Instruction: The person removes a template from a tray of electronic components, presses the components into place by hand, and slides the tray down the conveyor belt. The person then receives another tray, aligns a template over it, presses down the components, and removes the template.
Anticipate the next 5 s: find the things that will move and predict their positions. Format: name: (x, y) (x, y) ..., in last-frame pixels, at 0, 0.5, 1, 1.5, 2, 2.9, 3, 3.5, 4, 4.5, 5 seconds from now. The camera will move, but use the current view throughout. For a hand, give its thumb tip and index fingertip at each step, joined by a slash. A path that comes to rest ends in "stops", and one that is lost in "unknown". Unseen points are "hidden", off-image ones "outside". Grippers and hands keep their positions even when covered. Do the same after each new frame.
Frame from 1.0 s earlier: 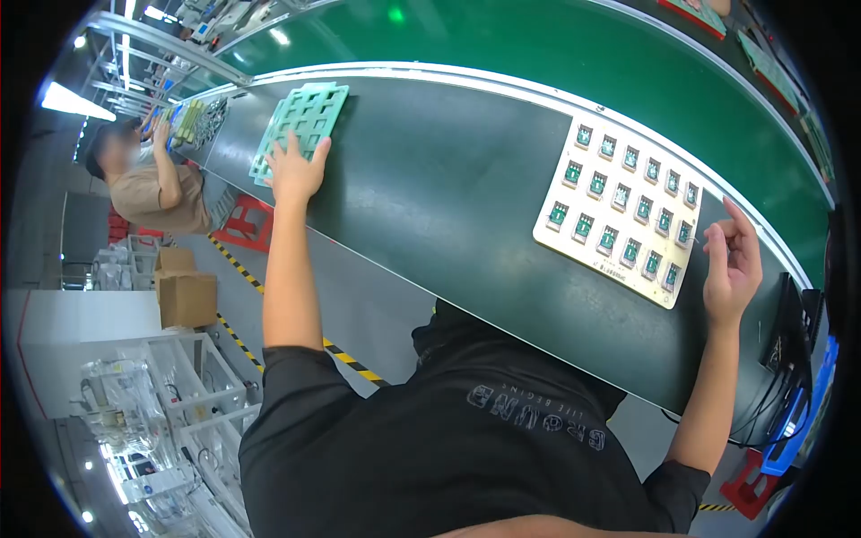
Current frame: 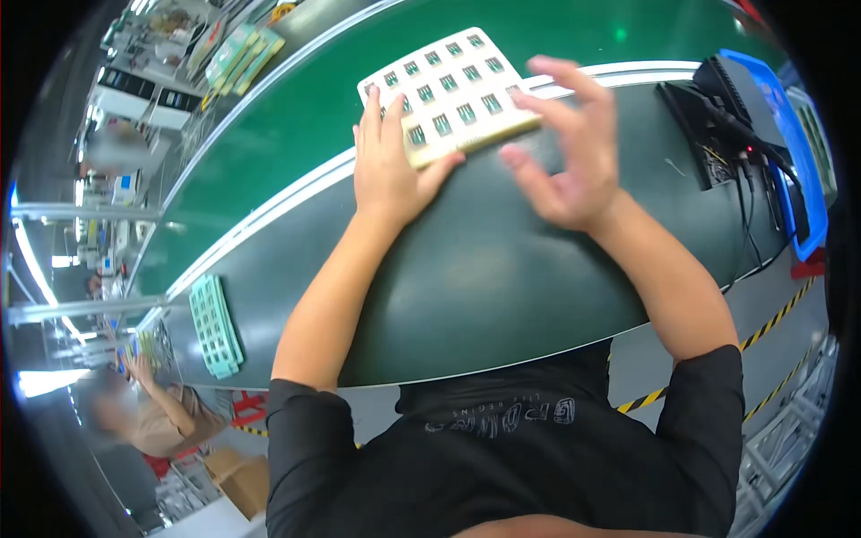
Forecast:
cream tray of electronic components: (445, 91) (459, 31) stops
teal-topped tray of wired circuit boards: hidden hidden hidden hidden hidden (174, 32) (174, 32) (174, 32) (308, 72) (396, 127) (446, 231)
left hand: (460, 159)/(399, 94) (416, 96)/(389, 66) (380, 102)/(367, 78) (389, 108)/(382, 88) (399, 107)/(396, 89) (400, 112)/(392, 96) (403, 111)/(395, 94) (395, 105)/(386, 94) (313, 81)/(266, 75) (380, 78)/(334, 82) (420, 197)/(421, 145)
right hand: (511, 145)/(517, 94) (493, 161)/(481, 118) (463, 183)/(467, 120) (465, 176)/(467, 122) (470, 170)/(478, 108) (478, 164)/(473, 109) unknown

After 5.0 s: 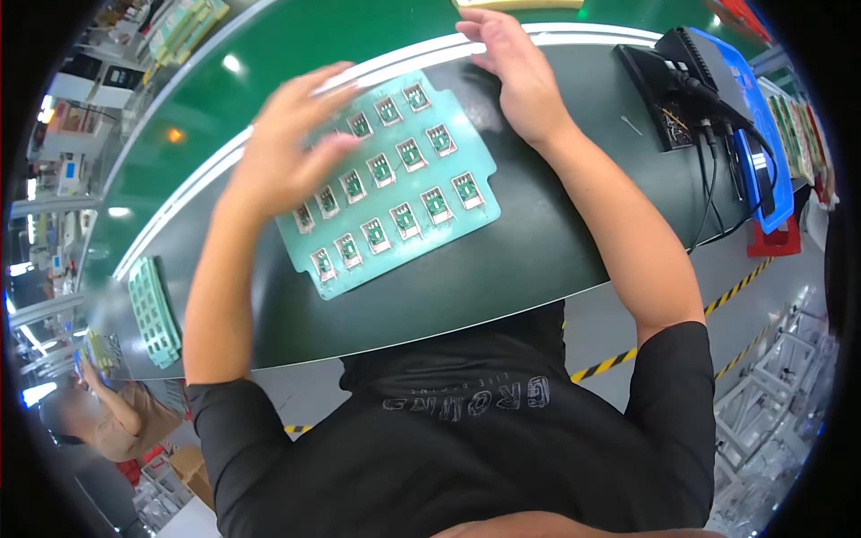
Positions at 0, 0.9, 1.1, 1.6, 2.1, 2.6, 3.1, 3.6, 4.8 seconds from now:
teal-topped tray of wired circuit boards: (381, 178) (378, 162) (378, 163) (367, 166) (387, 199) (366, 182) (355, 189) (362, 195) (362, 195)
left hand: (352, 140)/(356, 86) (282, 202)/(282, 172) (272, 192)/(268, 178) (271, 190)/(272, 172) (261, 174)/(255, 170) (283, 221)/(261, 210) (273, 200)/(264, 190) (267, 189)/(264, 193) (265, 175)/(272, 165)
right hand: (484, 27)/(462, 20) (516, 36)/(416, 64) (511, 37)/(417, 65) (500, 40)/(424, 64) (486, 39)/(434, 61) (483, 43)/(429, 63) (458, 49)/(430, 58) (465, 73)/(459, 52) (745, 123)/(744, 125)

